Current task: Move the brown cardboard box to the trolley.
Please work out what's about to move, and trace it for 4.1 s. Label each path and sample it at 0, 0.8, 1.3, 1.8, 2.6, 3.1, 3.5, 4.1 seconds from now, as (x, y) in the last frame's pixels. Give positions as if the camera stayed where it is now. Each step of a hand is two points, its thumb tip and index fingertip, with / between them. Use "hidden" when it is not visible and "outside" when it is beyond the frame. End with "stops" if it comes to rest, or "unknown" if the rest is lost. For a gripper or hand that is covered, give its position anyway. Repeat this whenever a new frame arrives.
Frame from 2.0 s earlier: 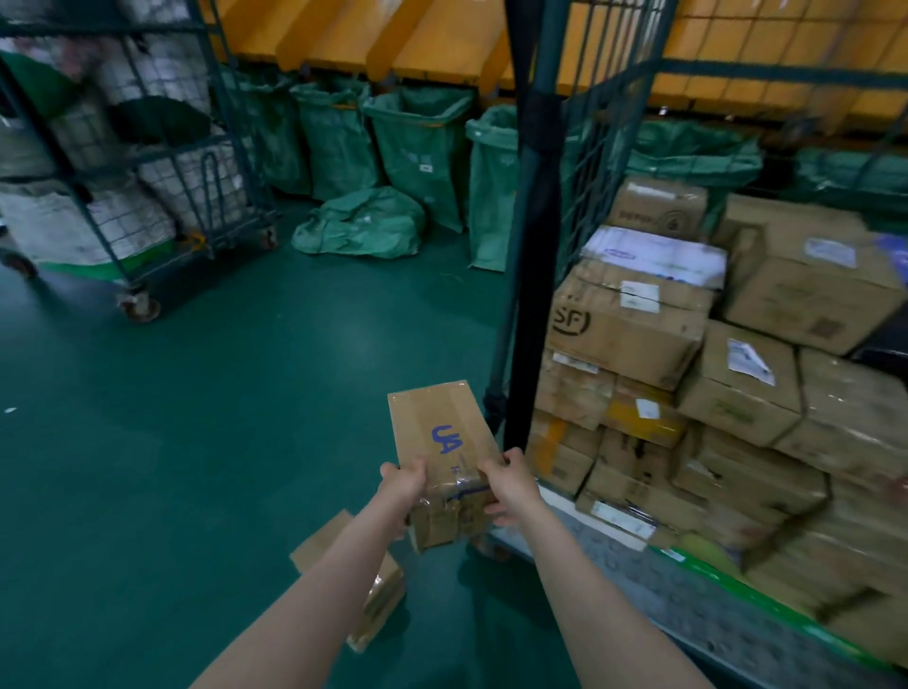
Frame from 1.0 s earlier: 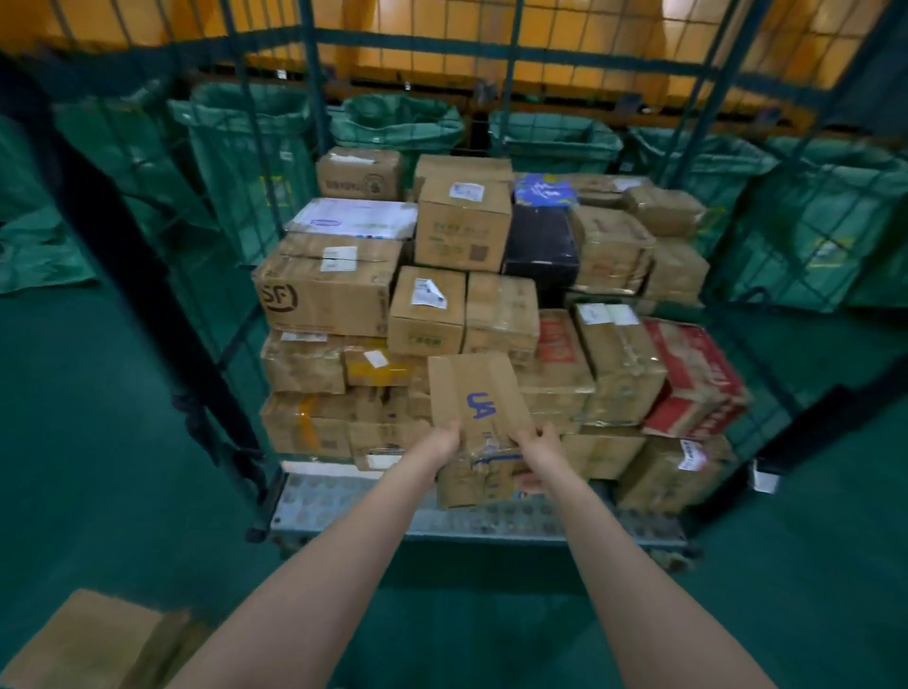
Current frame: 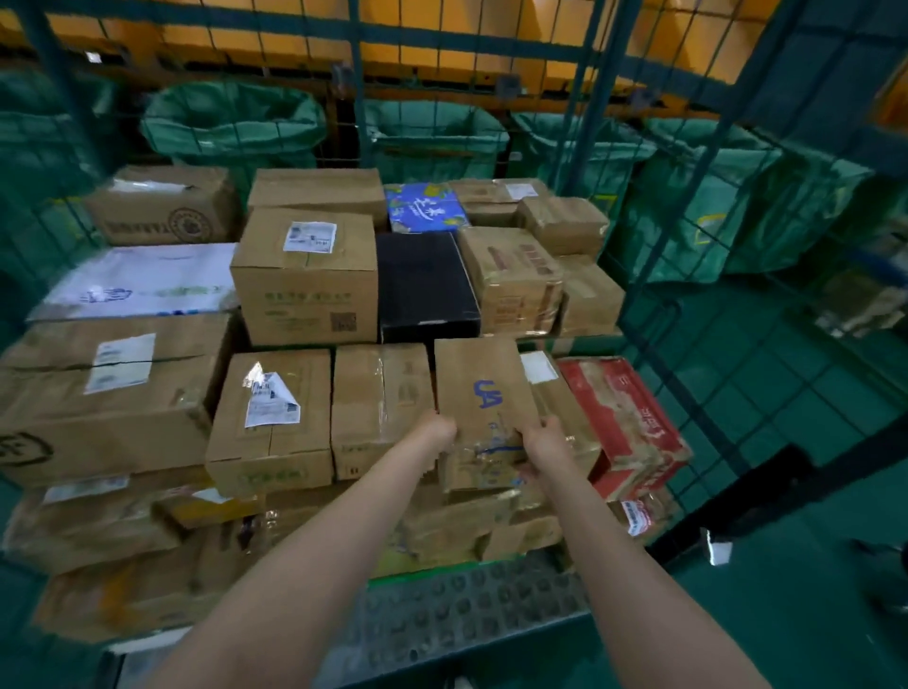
brown cardboard box with blue UA logo: (484, 408) (474, 379) stops
left hand: (448, 421)/(445, 425) (440, 395)/(431, 391) (287, 474)/(299, 470) outside outside outside outside outside
right hand: (526, 424)/(530, 425) (497, 390)/(520, 362) (324, 443)/(321, 416) outside outside outside outside outside

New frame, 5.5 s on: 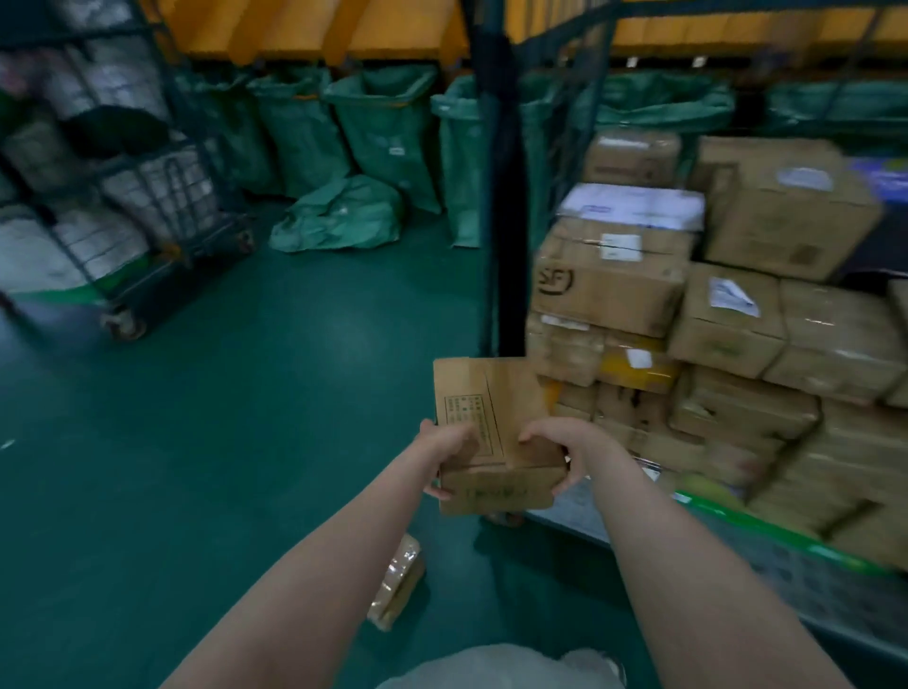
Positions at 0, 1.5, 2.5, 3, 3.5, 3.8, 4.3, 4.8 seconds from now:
brown cardboard box with green print: (495, 430) outside outside outside outside outside hidden hidden
left hand: (476, 438)/(447, 434) outside outside outside (862, 312)/(862, 317) (758, 343)/(776, 349) (610, 465)/(626, 465) (466, 466)/(478, 460)
right hand: (518, 441)/(534, 440) outside outside outside (886, 314)/(870, 312) (773, 336)/(756, 345) (640, 429)/(631, 433) (504, 423)/(497, 429)

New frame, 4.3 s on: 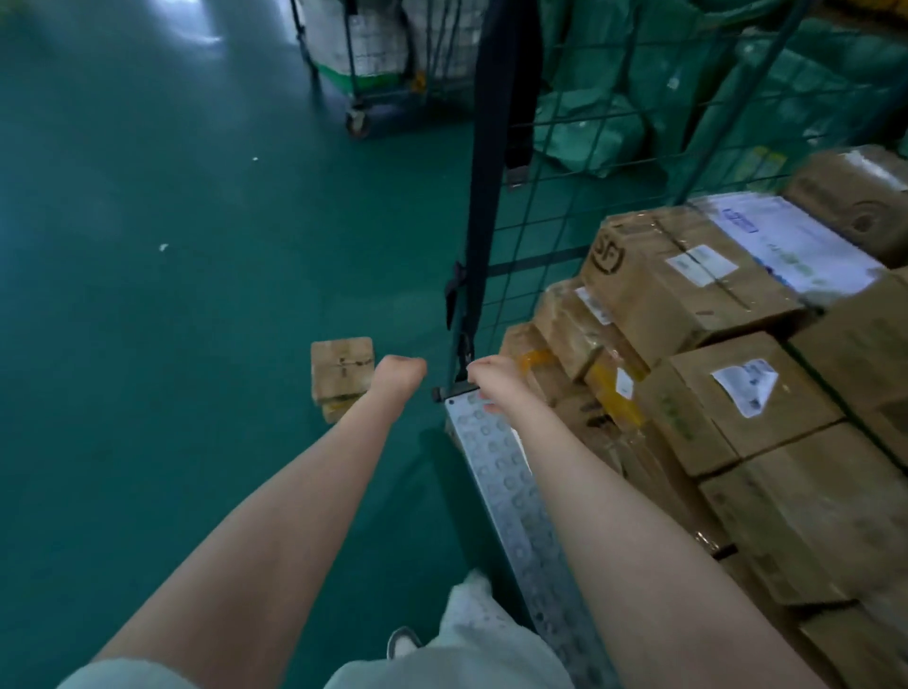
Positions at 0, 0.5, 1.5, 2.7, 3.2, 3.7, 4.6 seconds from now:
flat brown cardboard box with black lettering: (342, 368) (342, 368) (342, 368) (343, 362) (330, 289) (330, 240) (371, 346)
left hand: (419, 372)/(416, 372) (346, 297)/(346, 294) (270, 283)/(265, 273) (322, 372)/(313, 377) (304, 282)/(296, 291) (299, 225)/(290, 235) (340, 317)/(338, 322)
right hand: (475, 376)/(467, 373) (406, 300)/(401, 302) (330, 288)/(331, 300) (357, 378)/(372, 376) (345, 291)/(358, 295) (351, 241)/(367, 249) (393, 364)/(401, 376)

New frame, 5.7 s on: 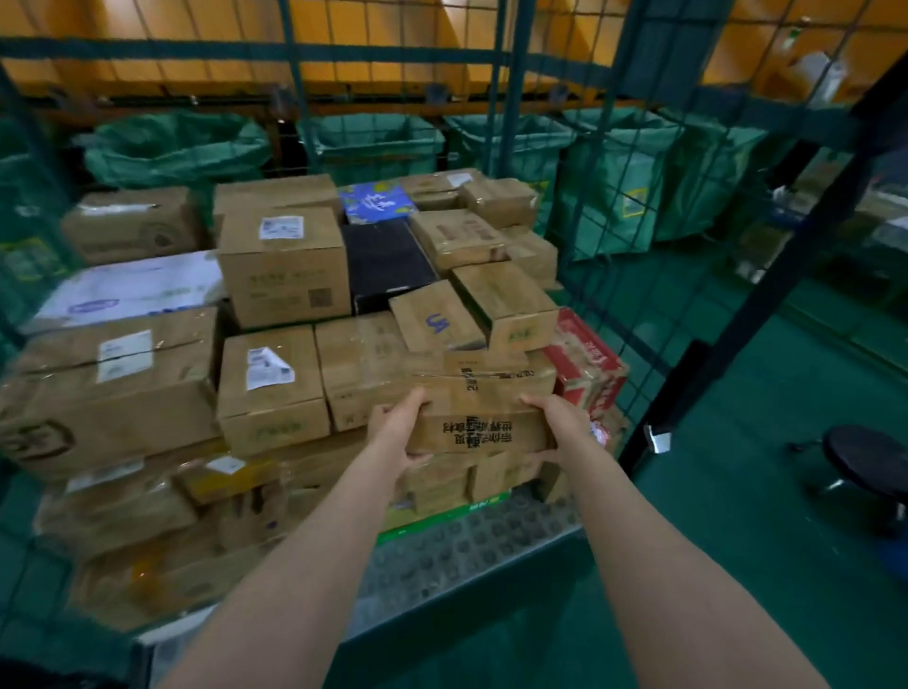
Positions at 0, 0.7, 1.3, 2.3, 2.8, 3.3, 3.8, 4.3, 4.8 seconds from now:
flat brown cardboard box with black lettering: (475, 405) (649, 364) (607, 304) (576, 311) (579, 311) (586, 309) (586, 309) hidden hidden
left hand: (432, 394)/(410, 405) (617, 376)/(595, 397) (597, 327)/(577, 339) (583, 327)/(552, 332) (592, 325)/(565, 329) (585, 321)/(572, 326) (523, 344)/(521, 343) (408, 581)/(407, 562) outside
right hand: (517, 396)/(535, 407) (693, 338)/(692, 334) (640, 292)/(644, 280) (611, 318)/(616, 316) (609, 331)/(601, 325) (600, 309)/(589, 305) (519, 307)/(504, 311) (410, 511)/(390, 530) outside

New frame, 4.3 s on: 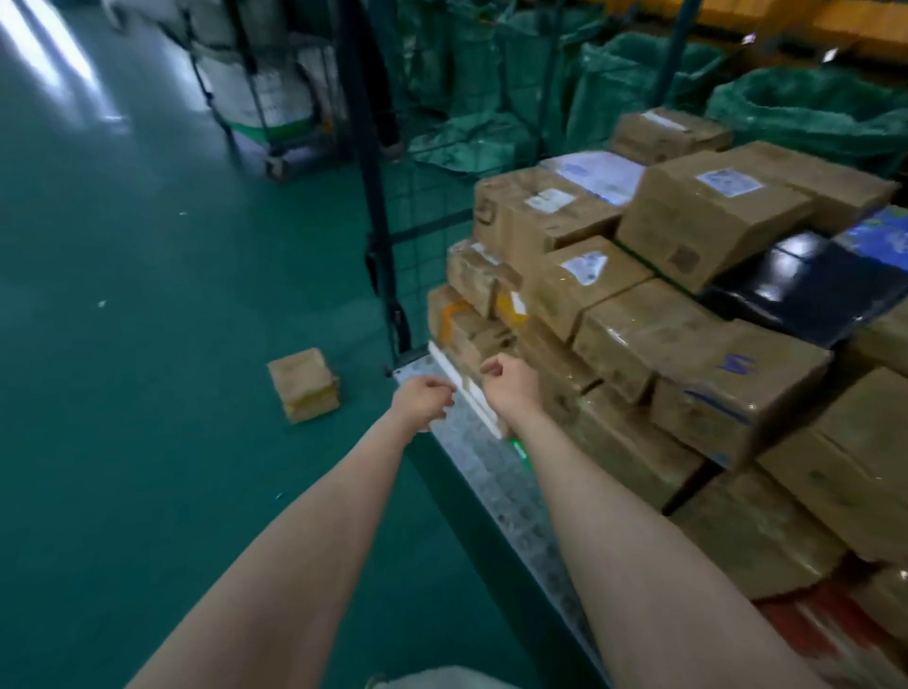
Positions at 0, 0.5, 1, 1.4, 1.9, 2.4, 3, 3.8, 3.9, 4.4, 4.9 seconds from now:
worn brown cardboard box with yellow tape: (304, 384) (304, 384) (304, 384) (304, 384) (304, 384) (304, 384) (303, 377) (259, 288) (258, 278) (283, 274) (371, 349)
left hand: (443, 391)/(458, 391) (295, 374)/(311, 371) (269, 306)/(281, 304) (229, 295)/(244, 294) (216, 312)/(227, 314) (266, 366)/(263, 375) (291, 374)/(294, 384) (237, 282)/(243, 301) (233, 269)/(238, 290) (255, 253)/(253, 279) (348, 315)/(342, 338)
right hand: (492, 377)/(476, 372) (349, 356)/(341, 357) (323, 293)/(315, 298) (290, 283)/(283, 291) (276, 306)/(271, 311) (315, 357)/(324, 356) (308, 365)/(326, 379) (261, 265)/(294, 292) (260, 256)/(293, 282) (290, 261)/(324, 289) (381, 343)/(412, 380)

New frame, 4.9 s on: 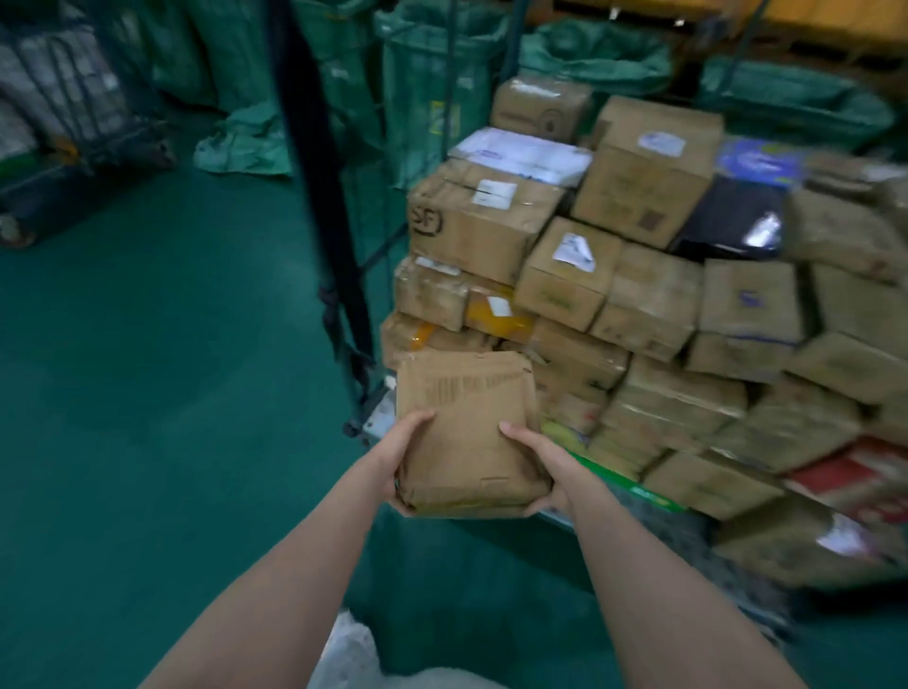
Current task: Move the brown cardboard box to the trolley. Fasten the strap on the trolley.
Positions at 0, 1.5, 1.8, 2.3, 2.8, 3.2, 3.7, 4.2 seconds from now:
worn brown cardboard box with yellow tape: (467, 433) outside outside outside outside outside stops
left hand: (438, 411)/(425, 438) outside outside outside outside outside outside outside
right hand: (495, 424)/(517, 443) outside outside outside outside outside outside outside

